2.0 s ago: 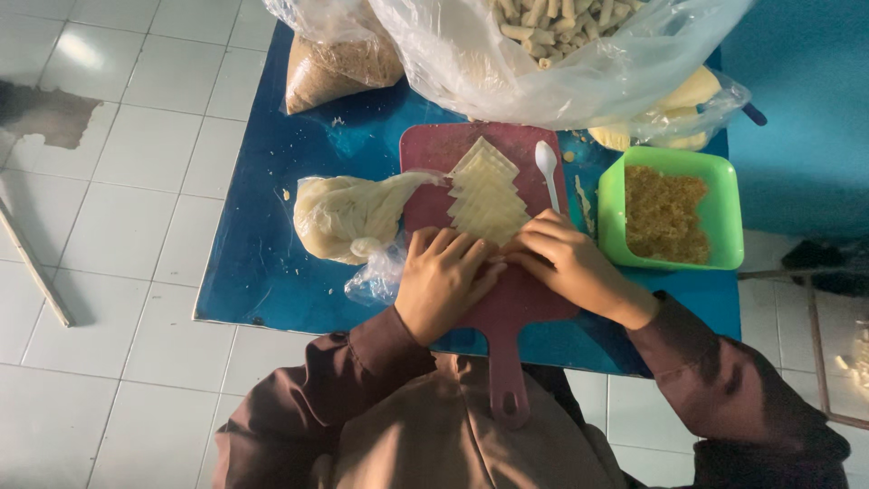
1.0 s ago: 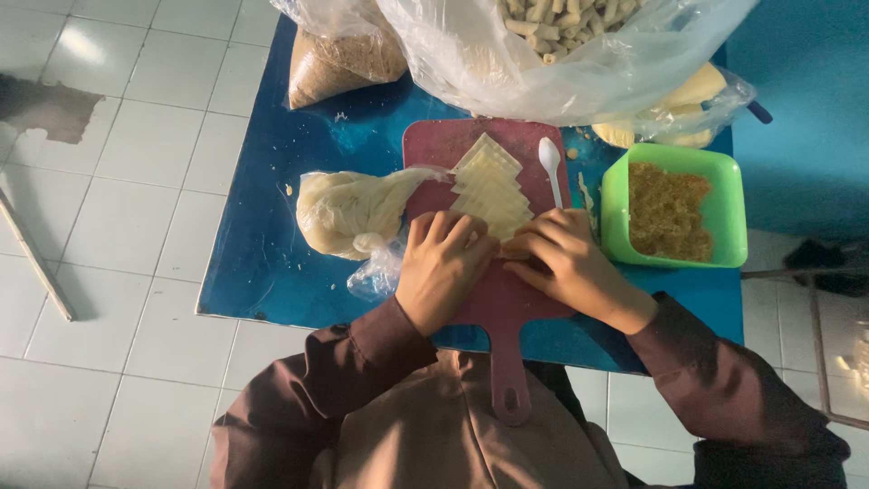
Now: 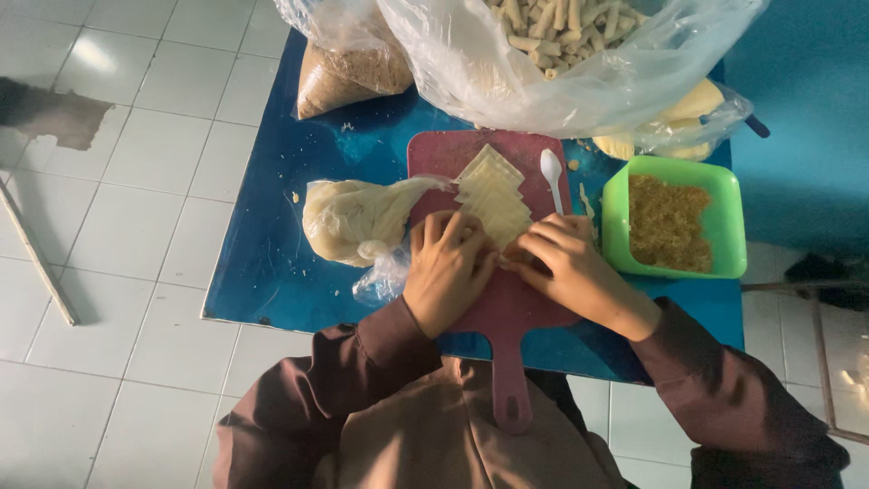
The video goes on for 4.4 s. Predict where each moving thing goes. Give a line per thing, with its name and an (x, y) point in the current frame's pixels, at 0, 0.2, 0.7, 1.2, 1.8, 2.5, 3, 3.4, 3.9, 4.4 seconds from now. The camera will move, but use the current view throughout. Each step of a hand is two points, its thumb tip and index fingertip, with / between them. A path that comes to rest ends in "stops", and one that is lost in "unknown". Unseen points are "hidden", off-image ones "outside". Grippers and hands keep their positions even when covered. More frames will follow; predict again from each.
thin pale pastry wrapper: (498, 258) (503, 260) (505, 258) (506, 259) (504, 253) (501, 235) (575, 136) hidden hidden hidden
left hand: (491, 259)/(488, 246) (492, 261)/(488, 245) (495, 258)/(489, 241) (492, 257)/(494, 241) (488, 263)/(493, 228) (476, 280)/(490, 252) (469, 278)/(484, 249) (477, 262)/(463, 243) (479, 255)/(471, 251) (477, 259)/(473, 243)
right hand: (508, 268)/(515, 255) (518, 266)/(516, 256) (515, 256)/(514, 242) (514, 262)/(515, 250) (523, 255)/(510, 238) (511, 235)/(503, 210) (600, 163)/(588, 133) (662, 201)/(658, 180) (633, 216)/(634, 206) (624, 207)/(625, 202)

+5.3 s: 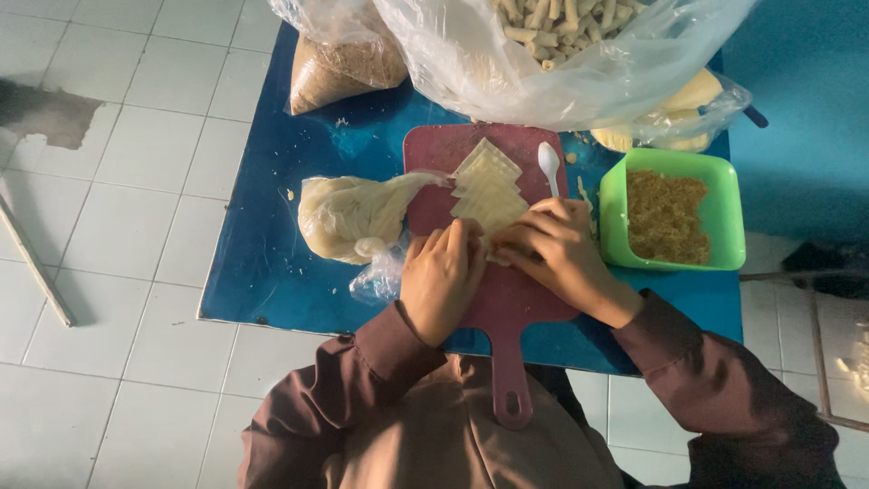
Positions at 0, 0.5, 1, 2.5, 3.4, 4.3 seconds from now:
thin pale pastry wrapper: (492, 246) (500, 245) (511, 244) (498, 240) stops
left hand: (482, 244)/(475, 232) (486, 243)/(481, 230) (495, 243)/(492, 233) (480, 283)/(507, 252) (481, 284)/(508, 252) (491, 247)/(489, 234)
right hand: (500, 254)/(497, 240) (513, 247)/(507, 235) (537, 236)/(536, 225) (519, 249)/(509, 232) (512, 245)/(506, 235) (511, 263)/(512, 243)

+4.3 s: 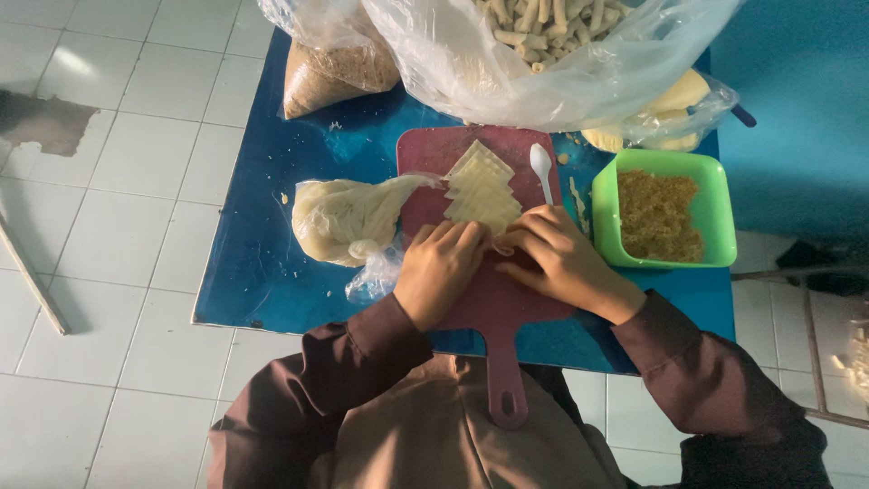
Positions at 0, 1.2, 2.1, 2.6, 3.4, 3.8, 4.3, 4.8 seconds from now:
left hand: (484, 249)/(481, 236) (479, 252)/(481, 235) (474, 260)/(488, 229) (484, 254)/(490, 235) (479, 252)/(471, 236) (476, 257)/(486, 240) (487, 259)/(503, 239) (485, 259)/(492, 239)
right hand: (503, 265)/(504, 244) (505, 248)/(506, 235) (505, 237)/(506, 227) stops

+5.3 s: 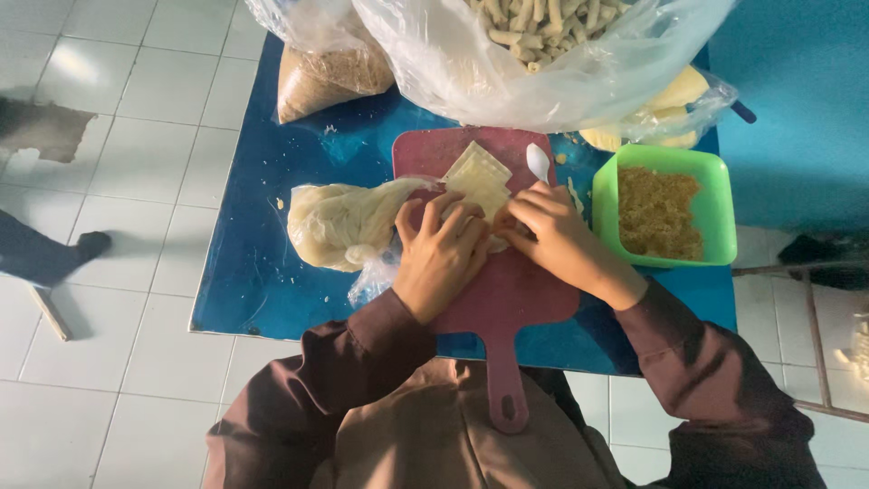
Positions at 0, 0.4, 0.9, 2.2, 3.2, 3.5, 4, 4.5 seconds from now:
thin pale pastry wrapper: (497, 242) (494, 241) (494, 240) (490, 236) (520, 193) hidden hidden hidden
left hand: (486, 242)/(484, 226) (486, 242)/(478, 226) (483, 244)/(485, 229) (470, 270)/(482, 248) (466, 270)/(480, 246) (453, 261)/(464, 230) (471, 240)/(458, 233) (472, 242)/(467, 216)
right hand: (502, 234)/(506, 225) (506, 246)/(501, 230) (503, 239)/(503, 228) (500, 233)/(496, 223) (533, 186)/(526, 174) (659, 149)/(665, 146) (626, 219)/(627, 204) (647, 191)/(649, 182)

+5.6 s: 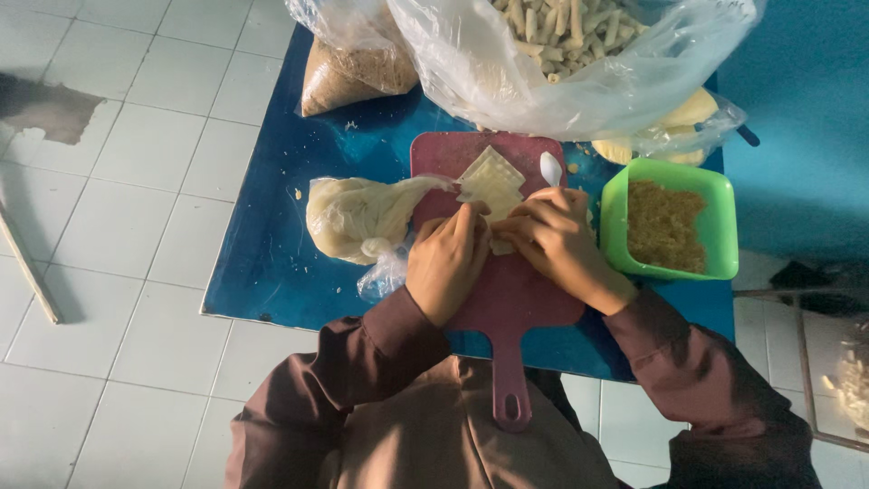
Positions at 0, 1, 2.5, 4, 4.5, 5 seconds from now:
thin pale pastry wrapper: (497, 234) (517, 235) (504, 236) stops
left hand: (486, 228)/(483, 211) (502, 241)/(506, 221) (483, 260)/(505, 237) (494, 232)/(487, 226) (492, 229)/(492, 220) (490, 238)/(494, 222)
right hand: (510, 238)/(499, 229) (534, 236)/(542, 228) (516, 234)/(515, 214) (511, 245)/(510, 230) (514, 238)/(511, 227) (513, 235)/(515, 224)

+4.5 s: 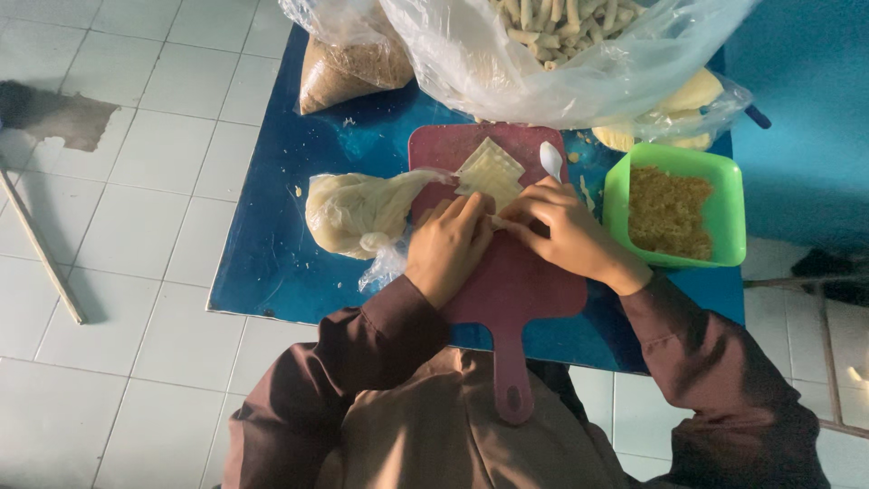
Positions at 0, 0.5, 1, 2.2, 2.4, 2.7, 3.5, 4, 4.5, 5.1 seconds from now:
thin pale pastry wrapper: (497, 221) (500, 220) (498, 223) (500, 225) (500, 224) (499, 224) (499, 223) (498, 219) (495, 209) (493, 178)
left hand: (488, 219)/(487, 210) (486, 228)/(490, 212) (483, 236)/(489, 215) (487, 229)/(487, 213) (487, 226)/(484, 215) (487, 225)/(482, 214) (486, 223)/(486, 205) (483, 226)/(486, 203) (478, 218)/(478, 184) (470, 235)/(475, 224)
right hand: (510, 228)/(507, 217) (509, 224)/(511, 213) (514, 230)/(504, 217) (512, 233)/(510, 215) (510, 226)/(511, 214) (513, 233)/(511, 211) (511, 220)/(503, 207) (509, 217)/(499, 203) (520, 215)/(505, 204) (505, 186)/(503, 175)

